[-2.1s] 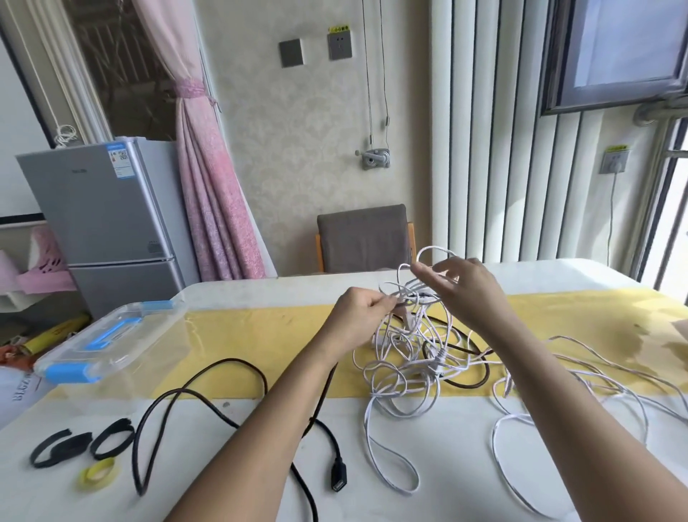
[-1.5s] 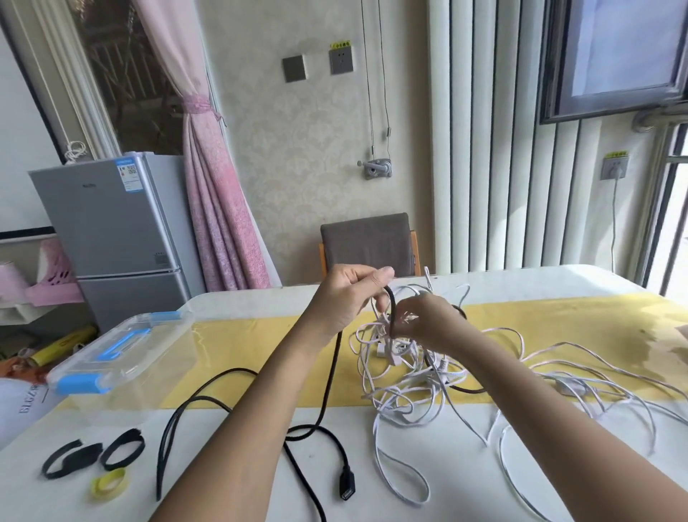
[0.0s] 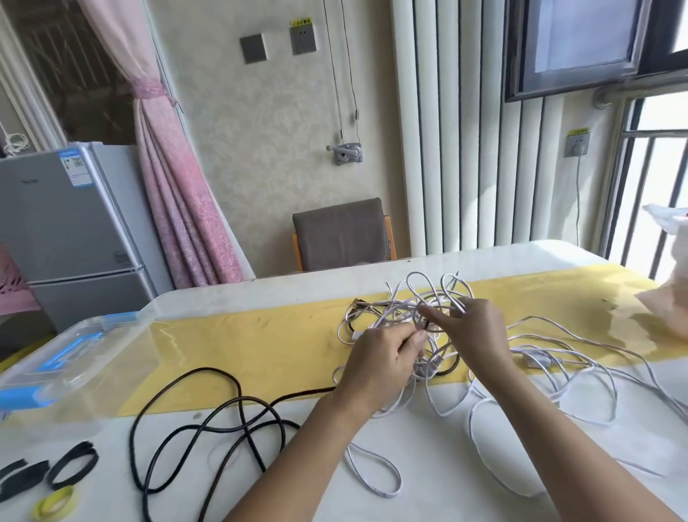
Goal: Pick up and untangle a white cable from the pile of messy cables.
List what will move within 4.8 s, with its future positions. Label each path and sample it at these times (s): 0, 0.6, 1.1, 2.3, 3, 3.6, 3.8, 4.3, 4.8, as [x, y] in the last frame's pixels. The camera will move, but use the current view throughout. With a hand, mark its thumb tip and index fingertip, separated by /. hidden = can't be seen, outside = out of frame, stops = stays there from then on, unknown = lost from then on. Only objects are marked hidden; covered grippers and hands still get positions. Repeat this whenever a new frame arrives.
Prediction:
black USB extension cable: [242, 414] [263, 406] [234, 420] [238, 420] [233, 431] [248, 411] [257, 409] [226, 411] [226, 411]
long white power cord with two-pin plug: [548, 371] [579, 363] [539, 374] [531, 375] [532, 373] [494, 370] [477, 370] [481, 385] [531, 359]
short white USB cable: [392, 312] [423, 334] [396, 363] [380, 377] [383, 383] [399, 356] [383, 364] [378, 373] [291, 371]
tangled thin white cable: [432, 361] [438, 379] [428, 391] [423, 387] [425, 392] [448, 369] [435, 369] [437, 392] [420, 362]
left hand: [425, 332]/[418, 357] [218, 305]/[222, 316] [381, 337]/[379, 312] [370, 337]/[375, 335] [371, 321]/[382, 352] [204, 338]/[210, 336] [239, 344]/[238, 350] [406, 377]/[398, 321] [249, 331]/[251, 319]
right hand: [417, 309]/[462, 328] [483, 265]/[495, 285] [402, 303]/[419, 318] [386, 330]/[411, 329] [403, 340]/[414, 337] [474, 294]/[473, 293] [434, 299]/[434, 299] [423, 347]/[387, 332] [585, 273]/[580, 270]

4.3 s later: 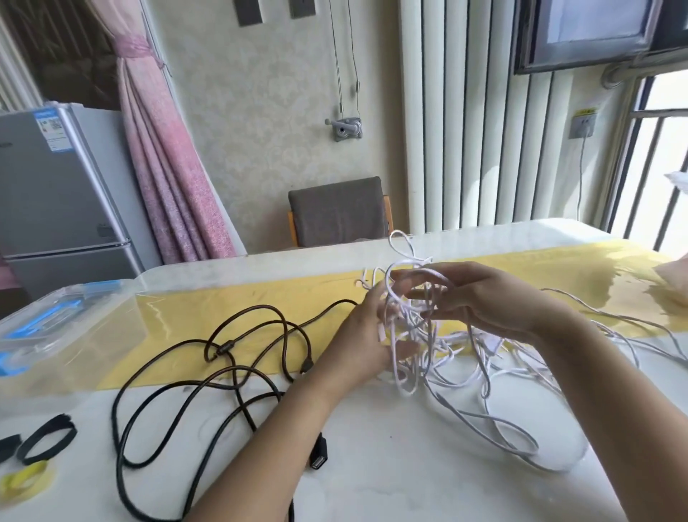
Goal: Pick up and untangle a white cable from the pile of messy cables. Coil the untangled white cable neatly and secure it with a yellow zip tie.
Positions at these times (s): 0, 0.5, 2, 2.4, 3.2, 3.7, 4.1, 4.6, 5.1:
long white power cord with two-pin plug: [505, 350] [554, 326] [557, 347] [550, 333] [553, 325] [563, 330] [426, 254] [421, 280] [361, 267]
short white USB cable: [403, 323] [292, 335] [356, 341] stops
tangled thin white cable: [451, 361] [435, 326] stops
left hand: [416, 346]/[409, 287] [244, 298]/[247, 286] [399, 310]/[376, 250] [274, 271]/[295, 264] [286, 255]/[279, 257] [341, 279]/[348, 271] [328, 268]/[330, 276] [393, 317]/[420, 326] unknown
right hand: [437, 312]/[400, 294] [620, 230]/[616, 226] [515, 248]/[491, 264] [570, 257]/[555, 242] [570, 203]/[555, 225] [438, 268]/[424, 248] [434, 242]/[442, 275] [460, 233]/[446, 253] [417, 271]/[409, 274]

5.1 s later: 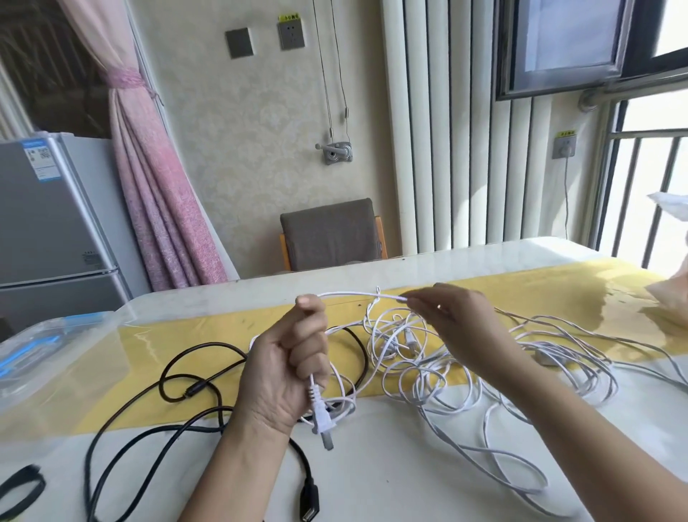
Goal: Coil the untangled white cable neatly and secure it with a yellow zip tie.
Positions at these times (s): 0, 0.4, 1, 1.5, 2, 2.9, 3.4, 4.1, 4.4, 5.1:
long white power cord with two-pin plug: [349, 296] [320, 379] [333, 366] [336, 359] [284, 350] [215, 308] [343, 370] [256, 345] [261, 365] [339, 369]
right hand: [407, 299]/[399, 302] [344, 377]/[329, 370] [360, 347]/[364, 349] [437, 274]/[432, 276] [388, 348]/[389, 352] [332, 373]/[335, 376] [438, 267]/[432, 258] [356, 368]/[351, 372] [334, 409]/[347, 419] [415, 282]/[405, 274]

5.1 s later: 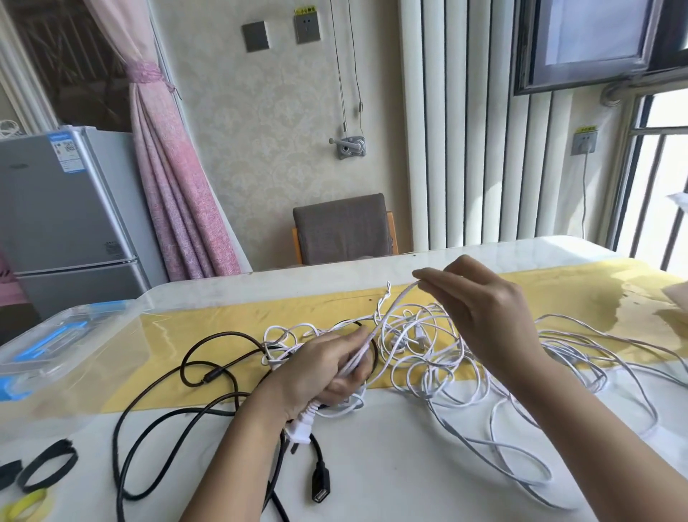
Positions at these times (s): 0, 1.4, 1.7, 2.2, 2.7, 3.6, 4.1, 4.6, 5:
long white power cord with two-pin plug: [353, 361] [279, 301] [372, 361] [360, 349] [310, 331] [320, 311] [358, 339] [283, 332] [264, 343]
left hand: [375, 327]/[359, 377] [308, 298]/[318, 312] [387, 322]/[400, 372] [377, 312]/[384, 348] [295, 295]/[287, 284] [337, 301]/[344, 344] [361, 304]/[335, 344] [260, 314]/[241, 322] [226, 300]/[228, 317]
right hand: [428, 280]/[418, 272] [353, 352]/[356, 354] [402, 296]/[401, 289] [432, 286]/[420, 278] [389, 341]/[371, 342] [357, 346]/[355, 341] [442, 275]/[428, 264] [366, 365]/[356, 362] [346, 391]/[352, 400]

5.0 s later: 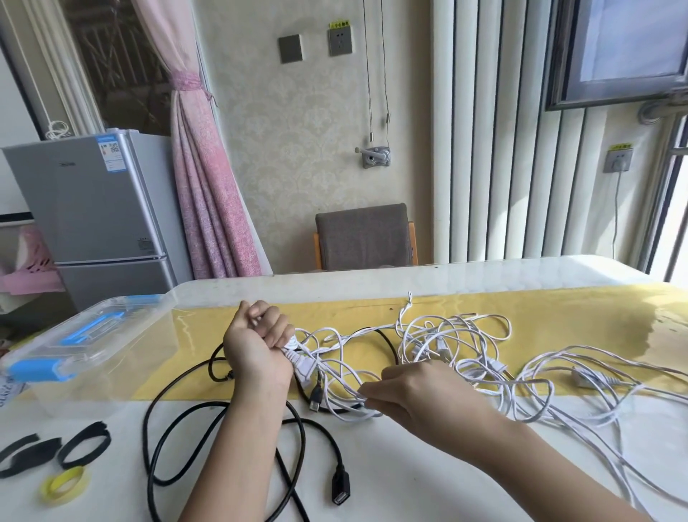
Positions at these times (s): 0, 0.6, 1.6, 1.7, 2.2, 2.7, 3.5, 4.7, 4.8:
long white power cord with two-pin plug: [292, 344] [340, 314] [314, 336] [309, 342] [357, 331] [398, 359] [350, 342] [425, 382] [430, 382]
left hand: [257, 300]/[260, 317] [359, 309]/[362, 345] [293, 302]/[283, 308] [278, 301]/[276, 306] [383, 329]/[381, 365] [408, 320]/[390, 365] [330, 289]/[339, 320] [438, 341]/[429, 400] [439, 341]/[426, 394]
right hand: [370, 397]/[374, 406] [389, 346]/[390, 345] [428, 355]/[428, 363] [424, 366]/[412, 379] [438, 357]/[433, 370] [463, 314]/[445, 330] [387, 415]/[393, 412] [514, 279]/[495, 259] [499, 290]/[481, 270]

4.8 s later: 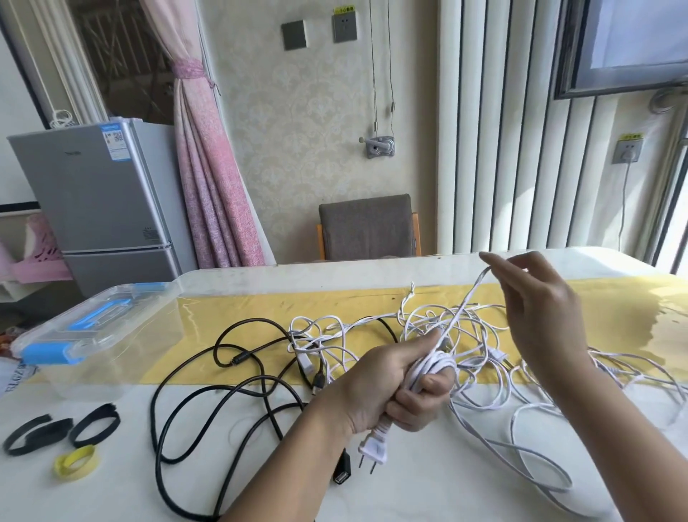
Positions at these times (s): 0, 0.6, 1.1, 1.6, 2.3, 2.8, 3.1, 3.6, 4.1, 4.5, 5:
long white power cord with two-pin plug: [430, 368] [336, 336] [339, 311] [430, 386] [322, 324] [329, 297] [361, 317] [437, 389] [339, 328] [322, 354] [412, 367]
left hand: [439, 327]/[426, 378] [310, 292]/[309, 304] [362, 298]/[364, 332] [451, 350]/[420, 397] [300, 282]/[293, 304] [357, 282]/[341, 324] [389, 305]/[383, 349] [457, 358]/[413, 394] [320, 282]/[315, 297] [283, 273]/[307, 297] [421, 331]/[407, 398]
right hand: [500, 279]/[483, 259] [385, 363]/[379, 368] [366, 376]/[379, 378] [454, 310]/[522, 323] [409, 355]/[452, 368] [370, 379]/[410, 389] [419, 358]/[421, 368] [496, 283]/[530, 303] [440, 349]/[463, 356] [388, 375]/[408, 385] [440, 318]/[452, 332]

